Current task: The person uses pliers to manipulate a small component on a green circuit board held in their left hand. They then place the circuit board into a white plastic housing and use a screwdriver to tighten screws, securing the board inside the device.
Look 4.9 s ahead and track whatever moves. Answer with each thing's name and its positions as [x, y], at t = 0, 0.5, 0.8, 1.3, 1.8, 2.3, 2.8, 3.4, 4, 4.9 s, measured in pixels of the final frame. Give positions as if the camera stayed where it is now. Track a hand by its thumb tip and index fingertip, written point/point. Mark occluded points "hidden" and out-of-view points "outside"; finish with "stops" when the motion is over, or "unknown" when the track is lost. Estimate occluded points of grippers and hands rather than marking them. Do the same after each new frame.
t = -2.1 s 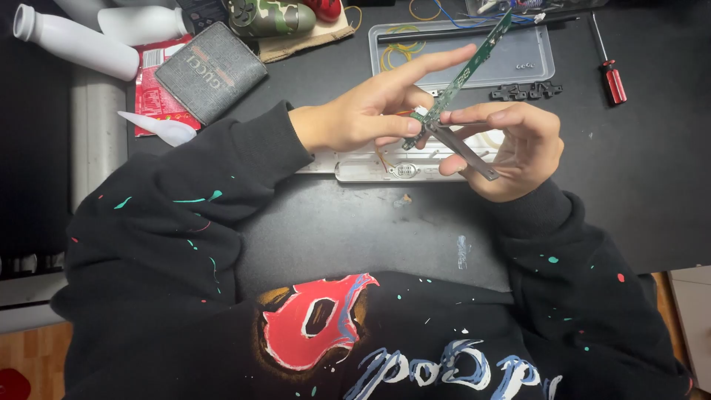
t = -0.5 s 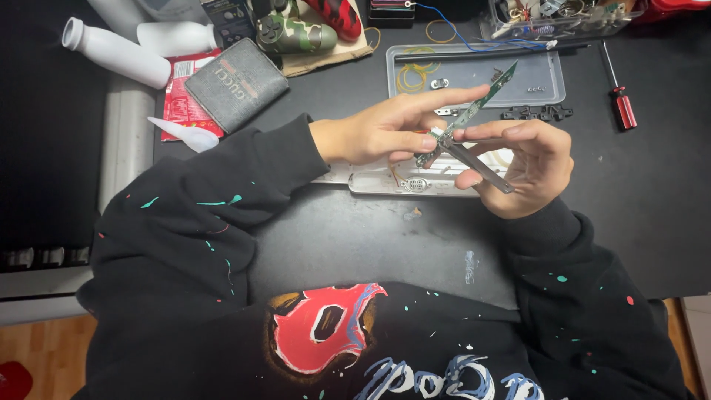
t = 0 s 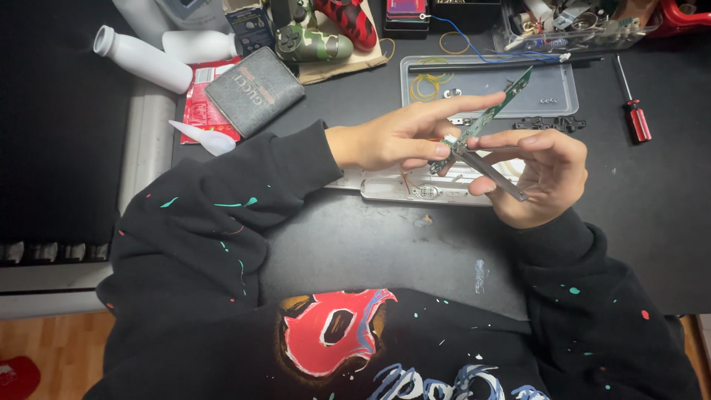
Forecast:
long green circuit board: [484, 119] [484, 120] [486, 118] [485, 110] [485, 111] [485, 111] [486, 107] [484, 102] [485, 105] [483, 89]
left hand: [448, 153]/[497, 99] [446, 158]/[499, 96] [445, 158]/[499, 95] [448, 155]/[497, 83] [449, 157]/[496, 84] [453, 159]/[497, 82] [455, 159]/[495, 79] [448, 152]/[494, 73] [451, 155]/[495, 77] [450, 145]/[488, 60]
right hand: [473, 186]/[527, 145] [475, 190]/[527, 151] [475, 190]/[528, 153] [486, 184]/[545, 144] [479, 183]/[530, 142] [482, 184]/[532, 139] [482, 179]/[532, 144] [481, 182]/[538, 138] [476, 182]/[534, 138] [486, 175]/[543, 134]

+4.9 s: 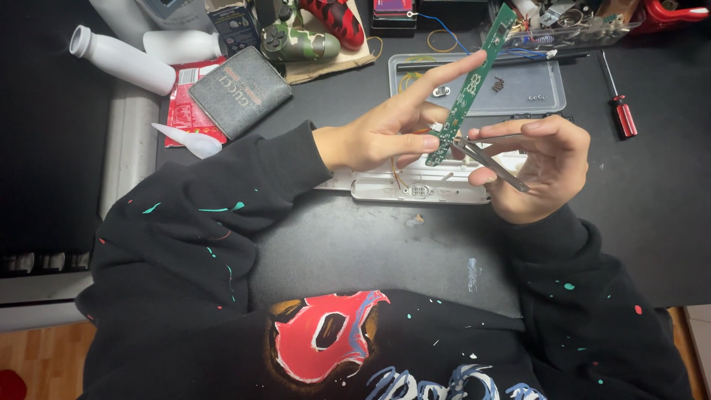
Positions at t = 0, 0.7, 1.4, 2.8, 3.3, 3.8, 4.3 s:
long green circuit board: [471, 87] [473, 89] [476, 94] [471, 115] stops
metal pliers: [489, 161] [484, 157] [486, 156] [467, 169] [471, 168] stops
left hand: [439, 144]/[475, 57] [441, 143]/[474, 55] [440, 143]/[475, 60] [438, 131]/[482, 73] [438, 131]/[485, 77] [439, 137]/[486, 81] [439, 142]/[486, 83]
right hand: [476, 173]/[532, 131] [463, 169]/[520, 124] [467, 164]/[515, 134] [441, 181]/[494, 149] [450, 182]/[500, 144] [449, 180]/[499, 146] [452, 184]/[507, 145]

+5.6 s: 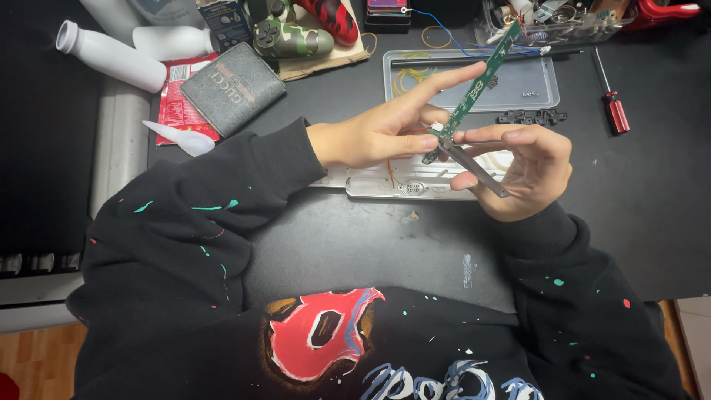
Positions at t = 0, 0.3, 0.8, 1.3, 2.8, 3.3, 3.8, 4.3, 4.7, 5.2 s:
left hand: [442, 142]/[479, 67] [441, 143]/[479, 67] [445, 151]/[476, 64] [446, 157]/[472, 61] [441, 140]/[471, 55] [442, 145]/[473, 64] [442, 149]/[473, 67] [446, 149]/[473, 67] stops
right hand: [453, 180]/[513, 138] [455, 177]/[512, 138] [461, 182]/[520, 136] [460, 185]/[522, 139] [468, 172]/[525, 126] [463, 174]/[515, 126] [464, 173]/[516, 135] [465, 181]/[520, 134] [459, 186]/[516, 140] [466, 184]/[514, 142]

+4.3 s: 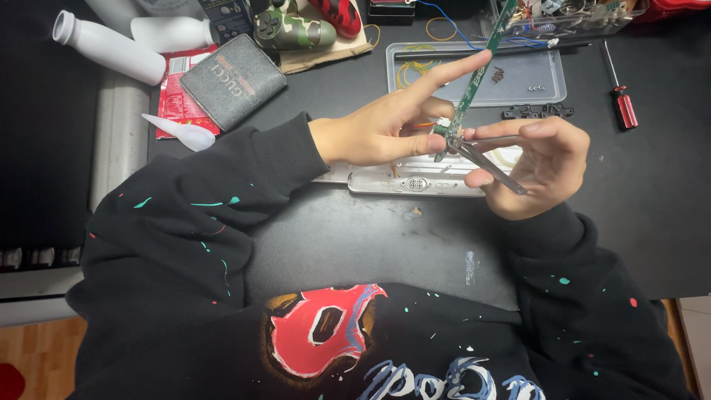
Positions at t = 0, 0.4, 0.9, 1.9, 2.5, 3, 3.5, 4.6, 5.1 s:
left hand: [451, 146]/[481, 61] [452, 148]/[480, 59] [451, 150]/[485, 69] [443, 134]/[479, 52] stops
right hand: [470, 178]/[528, 130] [464, 183]/[524, 136] [471, 181]/[522, 138] [463, 178]/[521, 131] [466, 180]/[524, 129] [473, 173]/[528, 118] [475, 173]/[526, 117] [474, 169]/[528, 118] [473, 163]/[523, 120]

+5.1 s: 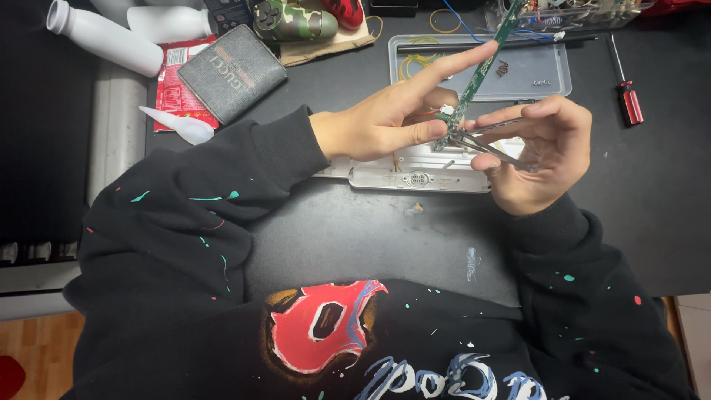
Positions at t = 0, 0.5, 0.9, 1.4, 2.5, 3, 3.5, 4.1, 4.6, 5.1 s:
long green circuit board: [481, 71] [481, 70] [478, 69] [478, 71] [481, 67] [485, 82] [485, 85] [480, 92] [483, 87] [485, 84]
left hand: [450, 131]/[485, 46] [452, 133]/[485, 46] [444, 124]/[485, 43] [445, 123]/[486, 45] [444, 121]/[485, 49] [437, 113]/[487, 51] [435, 109]/[488, 53] [437, 111]/[488, 64] [441, 112]/[491, 80] [442, 115]/[490, 78]
right hand: [478, 158]/[529, 115] [481, 152]/[535, 113] [479, 159]/[538, 107] [482, 159]/[535, 110] [477, 158]/[535, 121] [463, 170]/[528, 131] [464, 173]/[526, 134] [464, 174]/[526, 137] [467, 175]/[532, 137] [462, 174]/[528, 133]

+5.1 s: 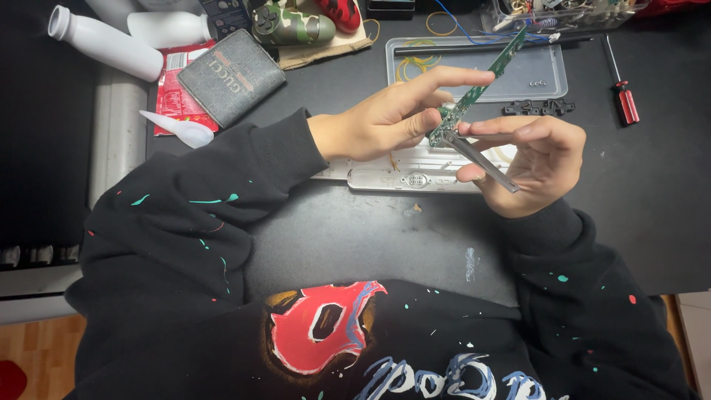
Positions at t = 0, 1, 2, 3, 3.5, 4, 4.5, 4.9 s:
long green circuit board: [480, 86] [486, 71] [490, 65] [487, 64] [485, 63] stops
left hand: [438, 116]/[485, 79] [442, 117]/[486, 71] [441, 122]/[486, 71] [445, 125]/[486, 73] [446, 123]/[484, 71] [449, 123]/[485, 71] [445, 120]/[484, 62] [447, 119]/[485, 63]

